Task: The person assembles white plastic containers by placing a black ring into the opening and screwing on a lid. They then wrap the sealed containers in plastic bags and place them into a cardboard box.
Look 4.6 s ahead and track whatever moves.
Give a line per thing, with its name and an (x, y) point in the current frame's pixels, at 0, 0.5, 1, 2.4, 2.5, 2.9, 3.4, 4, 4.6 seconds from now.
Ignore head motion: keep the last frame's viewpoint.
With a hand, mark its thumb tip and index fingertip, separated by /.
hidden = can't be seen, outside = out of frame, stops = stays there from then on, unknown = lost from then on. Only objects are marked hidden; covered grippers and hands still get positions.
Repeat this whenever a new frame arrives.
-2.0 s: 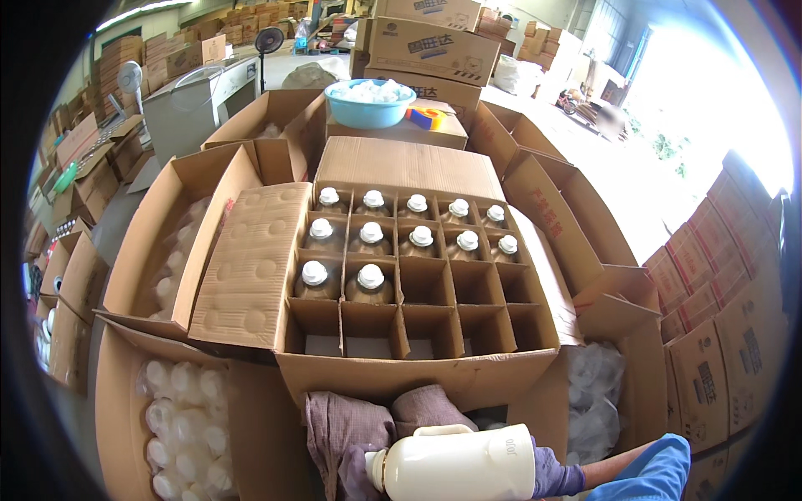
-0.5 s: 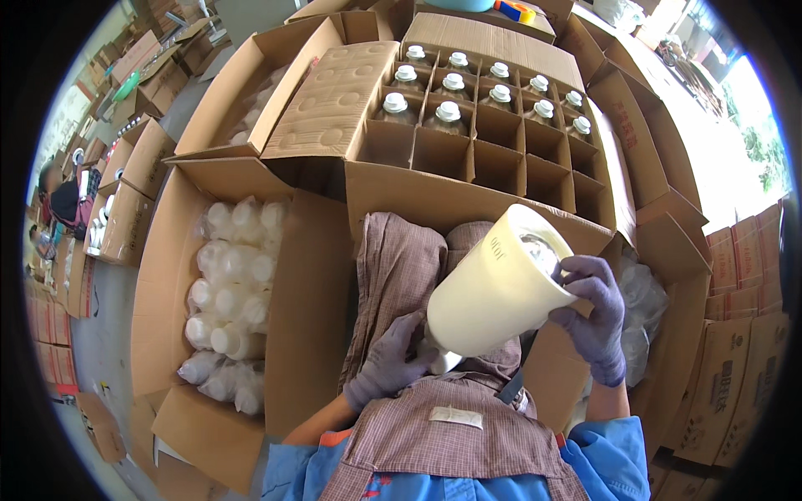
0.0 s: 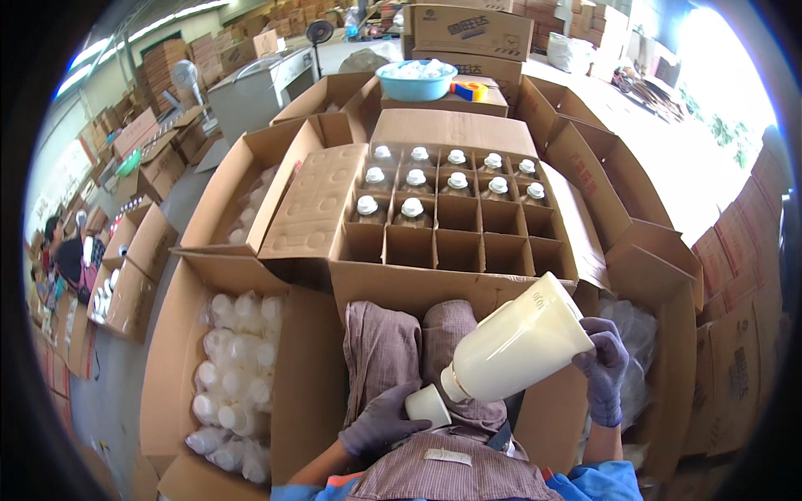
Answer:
white thermos flask body with handle: (518, 342) (406, 373) (427, 371) (440, 373) (440, 372) (432, 368) stops
small white thermos cup cap: (427, 407) (442, 419) (449, 421) (462, 426) hidden hidden hidden hidden hidden
round white screw lid with black center: hidden hidden hidden outside outside (527, 289) (426, 231) (425, 234) (417, 238)
left hand: (428, 427)/(419, 382) (347, 368)/(348, 358) (389, 332)/(387, 333) (418, 339)/(417, 337) (421, 344)/(420, 319) (450, 268)/(462, 255) (437, 278)/(412, 235) (425, 271)/(408, 224) (428, 266)/(404, 226)
right hand: (572, 358)/(582, 349) (398, 371)/(398, 349) (510, 355)/(522, 337) outside outside (561, 288)/(558, 271) (432, 252)/(445, 223) (425, 260)/(448, 218) (417, 262)/(439, 230)

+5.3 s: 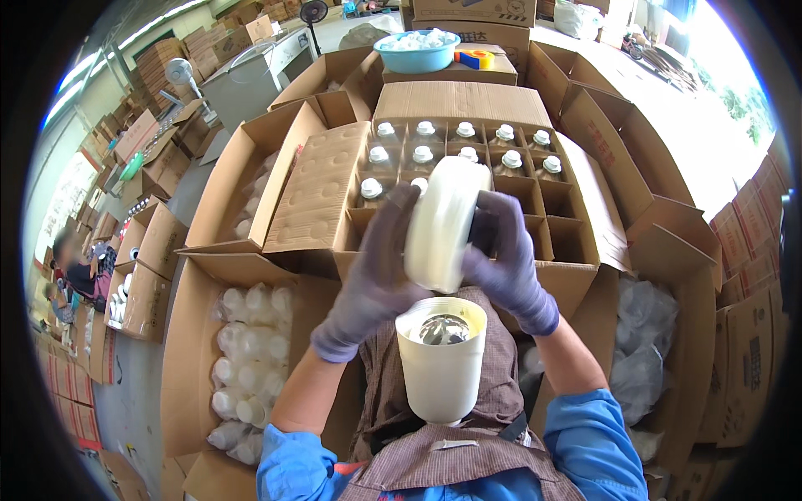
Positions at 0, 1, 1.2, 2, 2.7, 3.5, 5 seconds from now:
round white screw lid with black center: (447, 225) (463, 233) (458, 236) (435, 303) (436, 313) (450, 312) (438, 301)
left hand: (436, 291)/(417, 190) (490, 298)/(444, 202) (484, 305)/(487, 250) (421, 351)/(432, 302) (421, 353)/(429, 313) (456, 349)/(443, 308) (381, 285)/(411, 276)
right hand: (450, 256)/(469, 198) (449, 244)/(455, 214) (443, 290)/(435, 236) (470, 329)/(452, 294) (460, 345)/(451, 310) (485, 301)/(463, 301) (470, 305)/(462, 277)

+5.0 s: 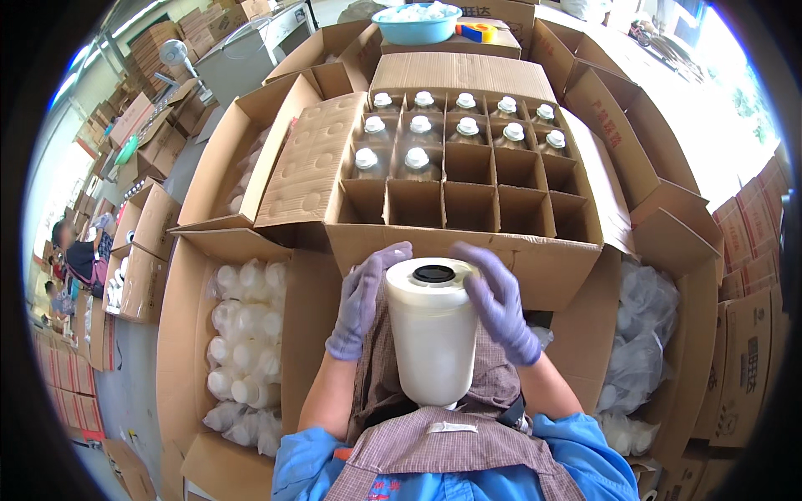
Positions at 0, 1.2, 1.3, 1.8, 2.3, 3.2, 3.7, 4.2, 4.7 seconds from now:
round white screw lid with black center: (432, 277) (431, 272) (432, 271) (416, 280) (428, 278) (437, 277) (419, 281) (436, 280) (417, 284)
left hand: (371, 259)/(404, 250) (402, 288)/(411, 262) (408, 292)/(412, 262) (373, 245)/(419, 259) (373, 263)/(406, 253) (397, 273)/(417, 250) (383, 257)/(402, 255) (417, 298)/(423, 262) (383, 253)/(396, 249)
right hand: (466, 282)/(458, 251) (452, 288)/(452, 257) (459, 293)/(452, 257) (419, 335)/(435, 278) (476, 275)/(457, 251) (478, 249)/(458, 236) (439, 344)/(421, 288) (467, 262)/(446, 251) (436, 358)/(422, 292)

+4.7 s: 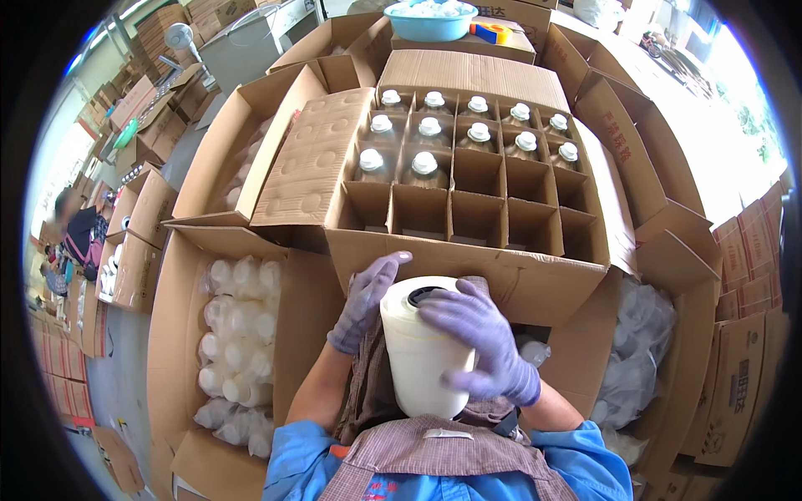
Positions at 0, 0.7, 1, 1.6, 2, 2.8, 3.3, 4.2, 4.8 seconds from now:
white thermos flask body with handle: (426, 356) (445, 359) (461, 336) (438, 359) (448, 330) (438, 347) (429, 343) (441, 370) (465, 399)
round white screw lid with black center: (425, 299) (451, 306) (480, 301) (442, 316) (459, 302) (454, 302) (447, 306) (470, 334) (508, 397)
left hand: (391, 263)/(403, 258) (418, 290)/(436, 269) (466, 277)/(479, 272) (437, 313)/(421, 269) (454, 268)/(466, 259) (443, 274)/(458, 260) (445, 271)/(468, 271) (470, 372)/(461, 299) (461, 364)/(477, 340)
right hand: (440, 379)/(430, 311) (472, 295)/(459, 257) (369, 432)/(343, 376) (472, 292)/(440, 281) (412, 406)/(384, 339) (483, 320)/(468, 287) (446, 349)/(440, 298) (478, 370)/(463, 307) (521, 412)/(506, 393)

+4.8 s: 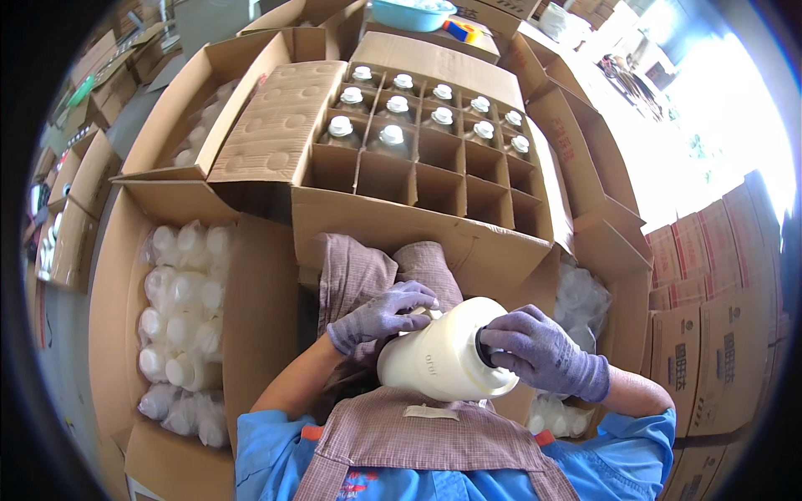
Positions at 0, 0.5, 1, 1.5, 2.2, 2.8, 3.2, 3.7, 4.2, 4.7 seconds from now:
white thermos flask body with handle: (436, 357) (433, 376) (459, 370) (449, 363) (453, 365) (452, 352) (440, 357) (436, 357) (358, 298) (365, 309)
small white thermos cup cap: hidden hidden hidden hidden (379, 366) (373, 377) (371, 377) (369, 378) (367, 378) (376, 389)
round white screw lid with black center: (485, 347) (477, 381) (506, 372) (504, 364) (509, 354) (508, 337) (499, 343) (492, 343) (372, 240) (380, 248)
left hand: (426, 326)/(437, 304) (427, 340)/(448, 326) (437, 359)/(436, 341) (418, 365)/(421, 341) (429, 385)/(430, 354) (445, 388)/(448, 354) (392, 348)/(405, 330) (392, 352)/(400, 336) (328, 306)/(334, 304) (337, 318)/(338, 302)
right hand: (497, 361)/(484, 341) (482, 398)/(479, 373) (506, 381)/(515, 361) (504, 375)/(512, 354) (513, 354)/(517, 347) (507, 332)/(506, 342) (506, 353)/(496, 331) (490, 354)/(493, 334) (531, 348)/(536, 345) (538, 388)/(536, 393)

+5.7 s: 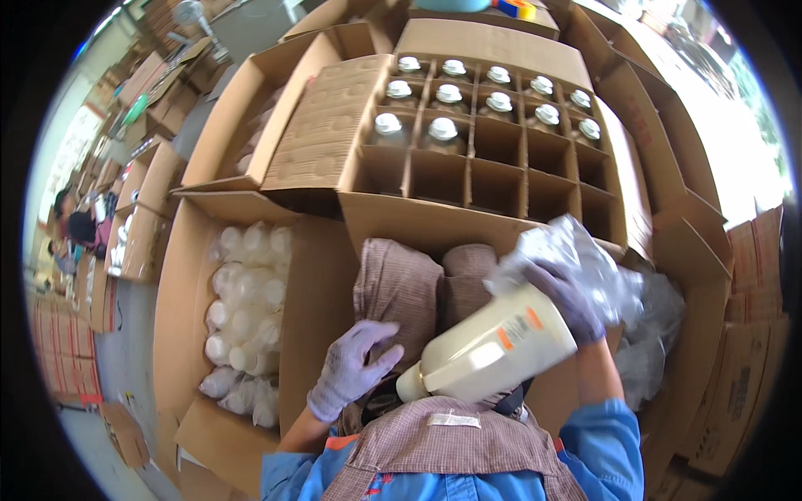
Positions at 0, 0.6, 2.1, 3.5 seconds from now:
white thermos flask body with handle: (496, 347) (437, 338) (450, 341) (434, 339)
small white thermos cup cap: (412, 385) (419, 251) (457, 268) (436, 256)
clear plastic bag: (568, 266) (525, 362) (452, 192) (429, 321)
left hand: (411, 366)/(403, 339) (400, 250)/(404, 233) (417, 230)/(416, 235) (388, 425)/(398, 417)
right hand: (528, 278)/(521, 278) (520, 351)/(518, 352) (513, 204)/(504, 190) (486, 374)/(493, 361)

